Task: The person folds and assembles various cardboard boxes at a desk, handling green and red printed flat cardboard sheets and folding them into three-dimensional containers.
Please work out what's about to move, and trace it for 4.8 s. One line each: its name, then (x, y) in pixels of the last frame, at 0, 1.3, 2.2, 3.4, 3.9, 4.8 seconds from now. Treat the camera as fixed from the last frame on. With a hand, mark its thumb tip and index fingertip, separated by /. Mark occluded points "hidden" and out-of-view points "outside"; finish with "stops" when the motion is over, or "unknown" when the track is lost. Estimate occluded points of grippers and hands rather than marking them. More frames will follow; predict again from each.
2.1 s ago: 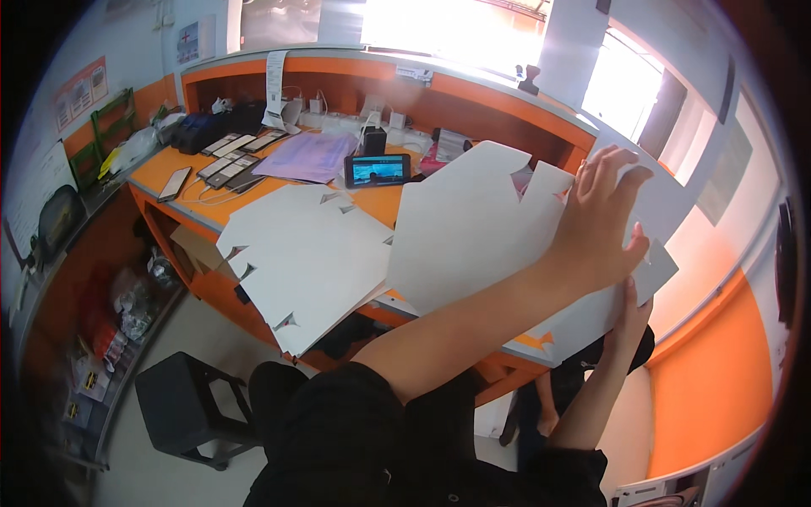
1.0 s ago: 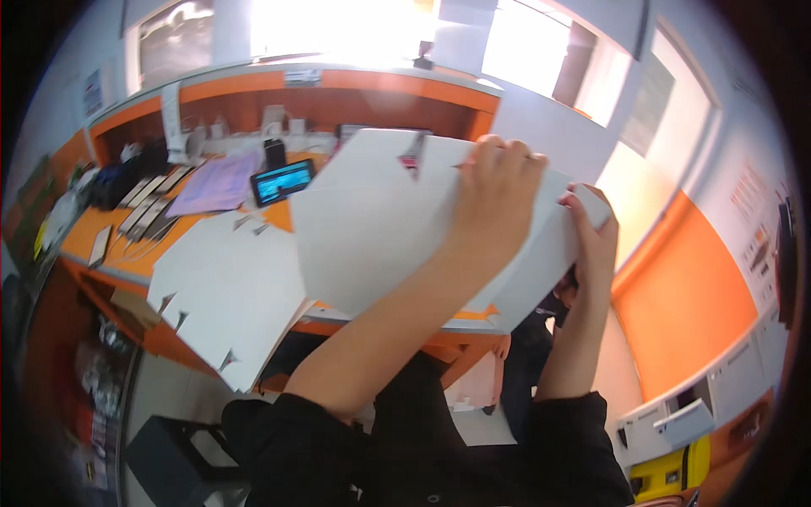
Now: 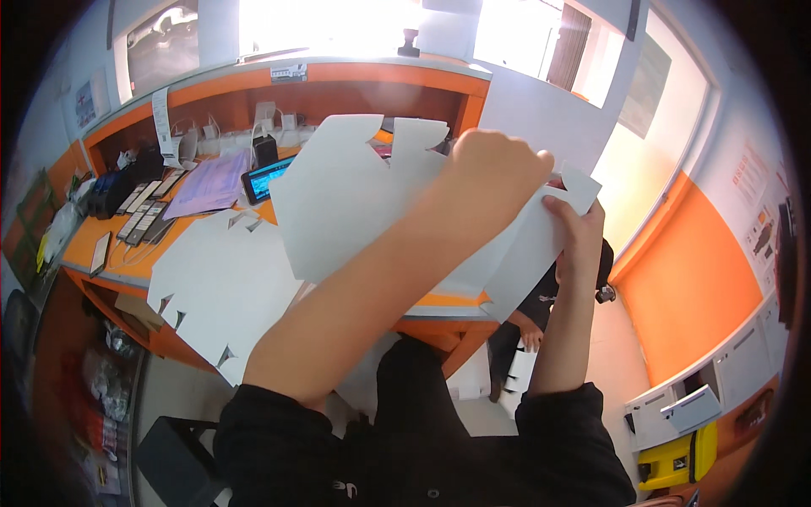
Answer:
bunch of die-cut cardboard box blanks: (424, 215) (469, 244) (464, 316) (434, 223) (415, 203) (427, 184)
left hand: (509, 177)/(522, 169) (462, 230)/(470, 175) (400, 290)/(401, 269) (344, 202)/(336, 166) (346, 169)/(340, 144) (334, 222)/(338, 191)
right hand: (550, 199)/(553, 180) (536, 202)/(543, 187) (541, 290)/(536, 256) (521, 192)/(518, 178) (502, 159)/(500, 144) (523, 171)/(534, 138)

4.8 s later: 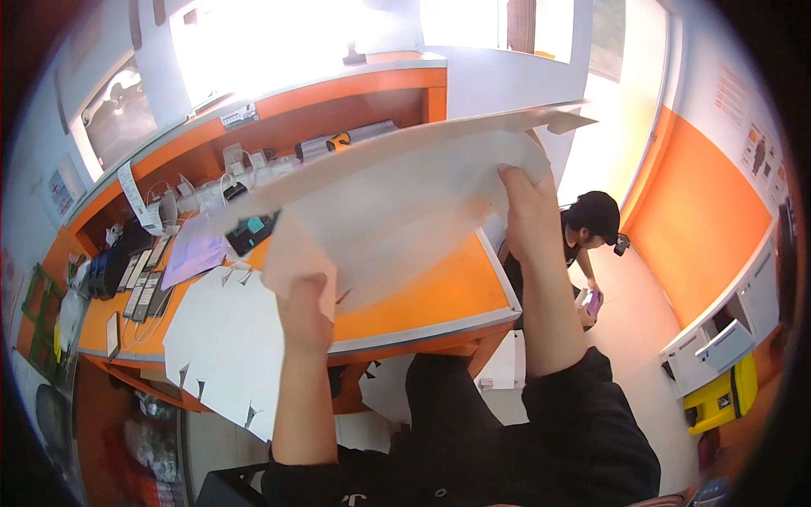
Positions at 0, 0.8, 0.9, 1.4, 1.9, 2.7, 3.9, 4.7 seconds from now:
bunch of die-cut cardboard box blanks: (399, 209) (388, 236) (401, 225) (427, 285) (398, 302) (408, 311) (405, 309) (393, 314)
left hand: (314, 275)/(311, 238) (270, 260)/(281, 248) (324, 246)/(307, 219) (447, 189)/(446, 178) (489, 350)/(494, 294) (460, 380)/(448, 351) (439, 368)/(458, 350) (389, 394)/(397, 359)
right hand: (500, 168)/(505, 125) (513, 155)/(501, 133) (522, 150)/(512, 129) (517, 316)/(499, 290) (496, 374)/(466, 348) (532, 340)/(555, 300) (509, 326)/(512, 309) (507, 340)/(497, 291)

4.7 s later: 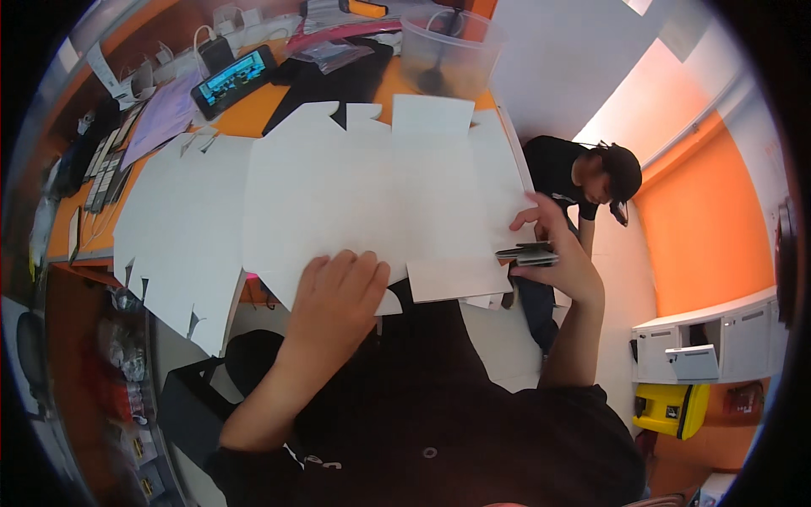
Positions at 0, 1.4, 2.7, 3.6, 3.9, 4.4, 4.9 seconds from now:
bunch of die-cut cardboard box blanks: (387, 203) (400, 198) (403, 226) (401, 228) (396, 231) (415, 223) (426, 205)
left hand: (364, 306)/(381, 265) (354, 155)/(376, 99) (359, 165)/(375, 143) (371, 169)/(381, 153) (371, 171)/(380, 154) (396, 226)/(407, 189) (368, 315)/(357, 262)
right hand: (518, 270)/(522, 207) (500, 163)/(497, 104) (495, 167)/(502, 141) (500, 166)/(492, 154) (506, 193)/(495, 169) (536, 168)/(536, 163) (566, 212)/(565, 209)

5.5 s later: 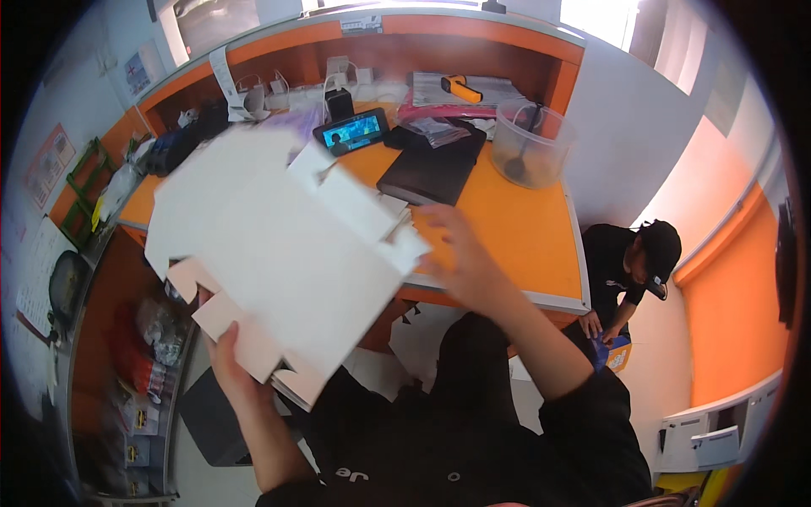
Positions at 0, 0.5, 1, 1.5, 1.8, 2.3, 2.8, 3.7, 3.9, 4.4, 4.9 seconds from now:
bunch of die-cut cardboard box blanks: (285, 253) (282, 262) (273, 269) (267, 265) (261, 276) (256, 276) (263, 271) (285, 238) (268, 236) stops
green and red cardboard box blank: hidden hidden hidden hidden hidden (274, 274) (279, 270) (239, 272) (222, 315) (226, 336) (224, 293)
left hand: (233, 327)/(214, 294) (237, 329)/(230, 306) (229, 335)/(233, 314) (241, 341)/(238, 313) (240, 344)/(239, 313) (239, 345)/(240, 314) (239, 348)/(241, 316) (266, 348)/(247, 320) (263, 342)/(254, 319) (213, 425)/(222, 377) (198, 387)/(210, 344)
right hand: (420, 262)/(420, 216) (333, 348)/(307, 326) (326, 331)/(313, 323) (336, 332)/(322, 325) (334, 352)/(317, 337) (304, 369)/(293, 350) (302, 376)/(286, 348) (295, 293)/(289, 292) (297, 330)/(289, 325) (287, 413)/(275, 412) (293, 391)/(288, 394)

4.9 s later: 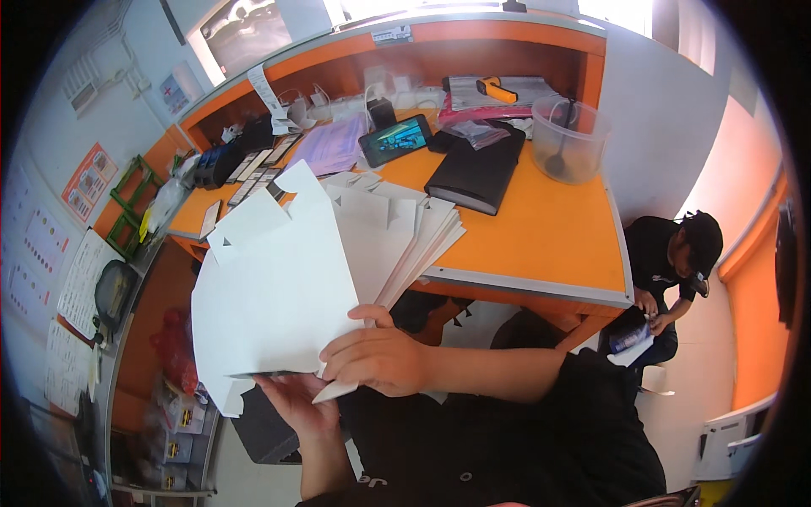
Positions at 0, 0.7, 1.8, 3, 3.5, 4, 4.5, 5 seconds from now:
green and red cardboard box blank: (279, 292) (277, 296) (287, 292) (288, 283) (349, 259) (405, 284) (365, 377) (361, 382)
left hand: (250, 380)/(263, 340) (286, 358)/(283, 322) (271, 348)/(284, 325) (329, 340)/(307, 318) (302, 333)/(322, 315) (422, 384)/(442, 365) (299, 405)/(341, 348) (379, 408)/(338, 374)
right hand: (344, 382)/(339, 385) (361, 371)/(344, 351) (344, 354)/(356, 347) (371, 359)/(358, 336) (448, 255)/(473, 206) (499, 232)/(480, 229) (429, 368)/(409, 363) (434, 372)/(425, 383)

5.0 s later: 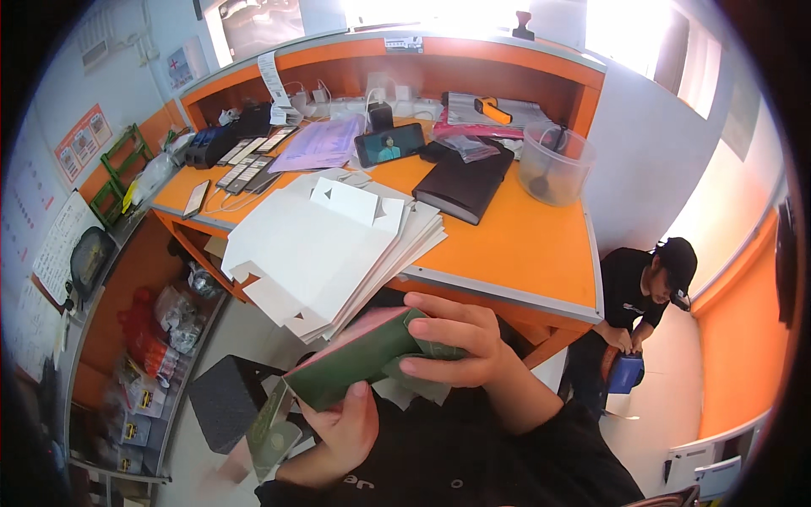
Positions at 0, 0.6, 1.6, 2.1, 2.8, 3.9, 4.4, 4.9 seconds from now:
green and red cardboard box blank: (342, 361) (374, 331) (368, 310) (384, 308) (422, 306) (424, 346) (427, 395) (467, 412)
left hand: (356, 390)/(319, 352) (412, 343)/(381, 310) (400, 320)/(389, 297) (421, 320)/(408, 292) (469, 323)/(460, 300) (448, 356)/(446, 325) (461, 415)/(468, 379) (515, 417)/(528, 395)
right hand: (413, 359)/(406, 365) (446, 334)/(429, 323) (436, 331)/(418, 315) (456, 350)/(460, 320) (486, 350)/(497, 337) (474, 378)/(486, 369) (486, 433)/(491, 432) (548, 435)/(557, 395)

